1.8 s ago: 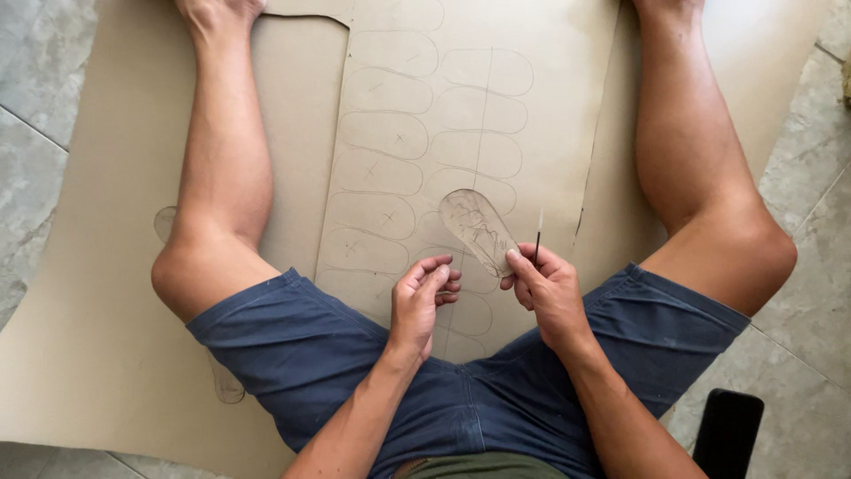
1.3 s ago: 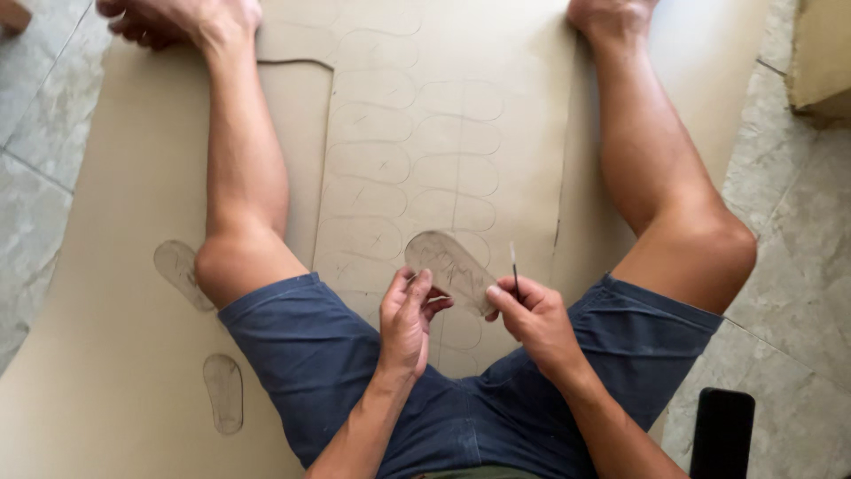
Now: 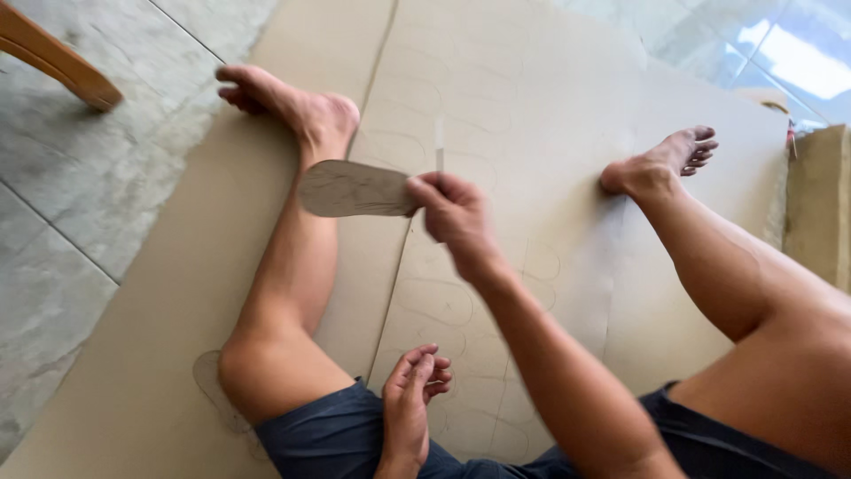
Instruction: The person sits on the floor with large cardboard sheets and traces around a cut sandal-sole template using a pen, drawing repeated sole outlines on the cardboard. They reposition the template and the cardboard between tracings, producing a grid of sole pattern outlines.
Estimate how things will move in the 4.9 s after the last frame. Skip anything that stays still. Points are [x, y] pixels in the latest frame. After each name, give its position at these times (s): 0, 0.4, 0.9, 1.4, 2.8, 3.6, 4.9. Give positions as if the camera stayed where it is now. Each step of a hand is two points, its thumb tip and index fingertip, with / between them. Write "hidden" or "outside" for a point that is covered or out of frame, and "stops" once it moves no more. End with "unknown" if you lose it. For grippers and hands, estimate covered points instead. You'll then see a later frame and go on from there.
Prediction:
sandal-sole template with scribbles: [359, 189] [417, 258] [547, 254] [524, 240] stops
thin black and white pen: [440, 157] [479, 245] [592, 261] [579, 244] [564, 251] stops
left hand: [427, 358]/[437, 347] [397, 366]/[403, 356] [560, 302]/[554, 288] [465, 242]/[454, 219] [496, 252]/[488, 232] [499, 247]/[483, 228] [498, 249]/[490, 223]
right hand: [414, 178]/[405, 188] [459, 254]/[451, 263] [575, 263]/[566, 266] [557, 247]/[559, 242] [551, 261]/[559, 245] [549, 260]/[557, 244] [551, 252]/[558, 235]

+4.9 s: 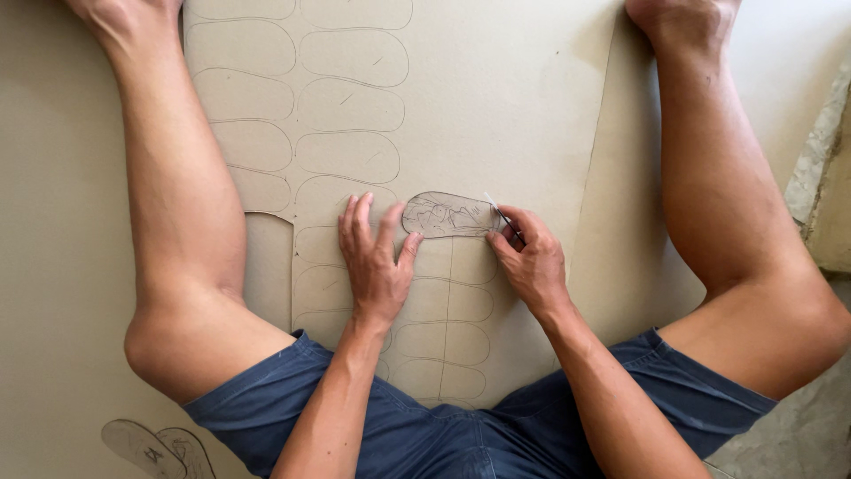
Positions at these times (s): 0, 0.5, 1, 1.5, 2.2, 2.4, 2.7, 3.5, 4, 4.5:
sandal-sole template with scribbles: [451, 216] [451, 215] [445, 230] [448, 220] [451, 219] [451, 219] [452, 221] [455, 183] stops
thin black and white pen: [504, 217] [536, 170] [403, 205] [471, 191] [406, 243] [406, 239] [476, 290] [514, 180] stops
left hand: [419, 237]/[401, 206] [465, 269]/[472, 226] [472, 272]/[485, 226] [469, 262]/[480, 219] [481, 253]/[477, 231] [471, 246]/[474, 243] [466, 234]/[484, 226] [401, 182]/[401, 169] [420, 192]/[403, 175] [422, 191]/[401, 171]
right hand: [488, 230]/[498, 204] [513, 167]/[502, 172] [403, 214]/[403, 221] [463, 192]/[468, 202] [402, 289]/[393, 241] [400, 284]/[394, 244] [474, 275]/[471, 257] [488, 189]/[495, 183] [492, 187]/[504, 173] [488, 179]/[501, 164]

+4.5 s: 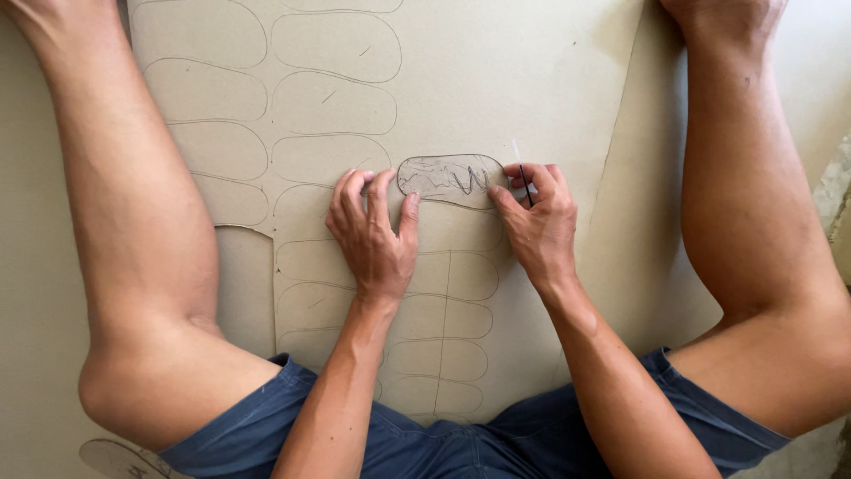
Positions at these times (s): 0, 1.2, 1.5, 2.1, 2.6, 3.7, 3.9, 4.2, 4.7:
sandal-sole template with scribbles: [452, 181] [453, 184] [453, 181] [453, 182] [451, 181] [450, 167] [444, 163] [428, 163] [424, 168]
thin black and white pen: [523, 177] [428, 140] [540, 235] [400, 200] [521, 230] [511, 288] [495, 288] [459, 291] [467, 184]
large cardboard sheet with traced sole outlines: [415, 149] [415, 149] [415, 149] [415, 149] [415, 149] [415, 149] [414, 124] [416, 121] [418, 75]
left hand: [416, 195]/[393, 173] [472, 230]/[485, 185] [479, 217]/[484, 197] [477, 223]/[480, 218] [464, 189]/[490, 187] [446, 176]/[452, 123] [442, 186]/[440, 132] [422, 192]/[396, 156] [392, 214]/[361, 170]
right hand: [491, 182]/[506, 164] [431, 141]/[443, 163] [510, 227]/[496, 225] [390, 246]/[389, 193] [521, 218]/[523, 184] [508, 297]/[507, 291] [493, 299]/[493, 294] [451, 299]/[459, 305] [438, 182]/[447, 195]

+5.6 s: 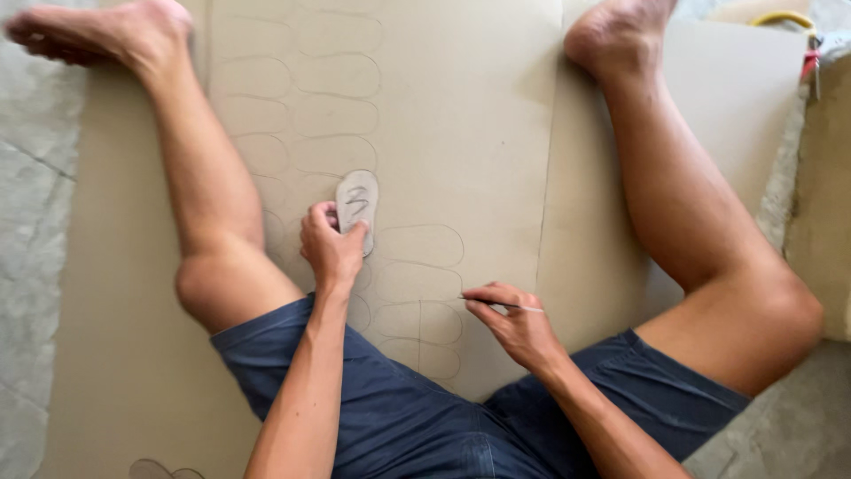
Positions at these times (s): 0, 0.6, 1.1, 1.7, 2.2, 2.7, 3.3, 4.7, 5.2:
sandal-sole template with scribbles: [355, 213] [343, 209] [363, 210] [420, 224] [427, 212] [424, 212] [428, 210] stops
thin black and white pen: [503, 305] [416, 297] [479, 262] [482, 199] [484, 197] [475, 198] [490, 178] [389, 232] [396, 289]
left hand: [365, 211]/[333, 192] [332, 211]/[318, 190] [350, 217]/[347, 196] [371, 219]/[383, 206] [401, 233]/[384, 208] [402, 231]/[384, 206] [443, 257]/[449, 215] [455, 251]/[464, 230] [445, 223]/[475, 221]
right hand: [470, 304]/[465, 295] [395, 286]/[393, 279] [452, 246]/[450, 240] [448, 221]/[450, 217] [455, 208]/[469, 196] [452, 210]/[462, 193] [462, 171]/[469, 183] [382, 281]/[372, 233] [394, 271]/[384, 243]

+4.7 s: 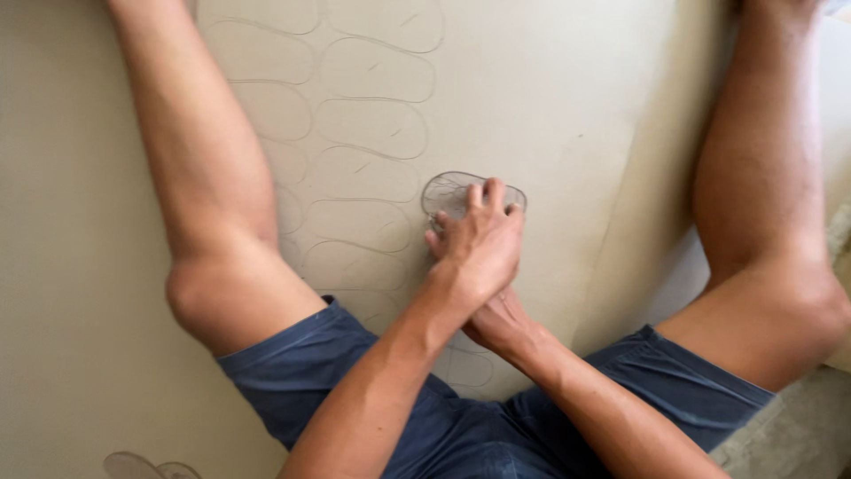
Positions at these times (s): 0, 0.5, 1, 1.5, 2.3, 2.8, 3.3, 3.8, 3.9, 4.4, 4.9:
sandal-sole template with scribbles: [473, 198] [474, 199] [475, 201] [486, 149] [484, 153] [483, 155] [472, 166] [482, 157] stops
thin black and white pen: [436, 225] [438, 292] [571, 235] [553, 152] [556, 154] [538, 158] [439, 118] [535, 133] [572, 169] [438, 171] [531, 215]
left hand: [501, 248]/[511, 223] [492, 214]/[522, 212] [476, 205]/[495, 177] [440, 161]/[423, 127] [450, 154]/[436, 132] [492, 188]/[510, 146] [500, 207]/[514, 158] [502, 197]/[514, 157] [505, 193]/[516, 160] [510, 196]/[513, 190] [490, 170]/[506, 180]
right hand: [422, 281]/[417, 225] [435, 269]/[427, 236] [562, 213]/[551, 195] [517, 154]/[531, 137] [523, 154]/[535, 142] [525, 153]/[531, 147] [439, 130]/[442, 148] [525, 131]/[517, 135] [553, 161]/[540, 158] [427, 215]/[425, 164] [533, 198]/[535, 182]

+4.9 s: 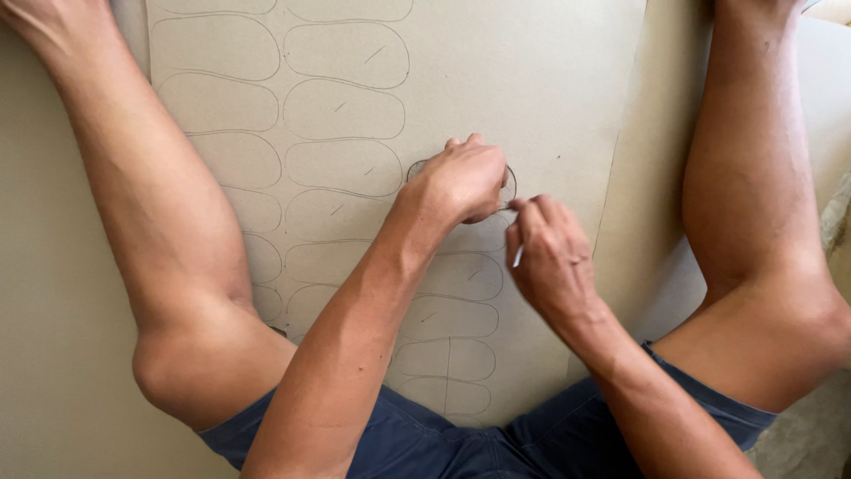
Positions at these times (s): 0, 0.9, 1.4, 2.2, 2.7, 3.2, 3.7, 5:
sandal-sole template with scribbles: [460, 182] [466, 129] [465, 126] [463, 128] [461, 138] [461, 133] [462, 131] [437, 203]
thin black and white pen: [516, 239] [538, 122] [548, 120] [507, 74] [399, 89] [545, 195] [411, 153] [547, 294]
left hand: [469, 195]/[487, 203] [436, 138]/[409, 106] [437, 134]/[411, 102] [486, 178]/[500, 121] [495, 178]/[500, 135] [488, 169]/[498, 156] [493, 175]/[491, 173] [435, 179]/[428, 162]
right hand: [517, 222]/[517, 205] [500, 124]/[521, 108] [500, 124]/[515, 106] [483, 59]/[463, 65] [408, 89]/[436, 119] [499, 186]/[479, 192] [393, 196]/[386, 139] [502, 271]/[491, 255]

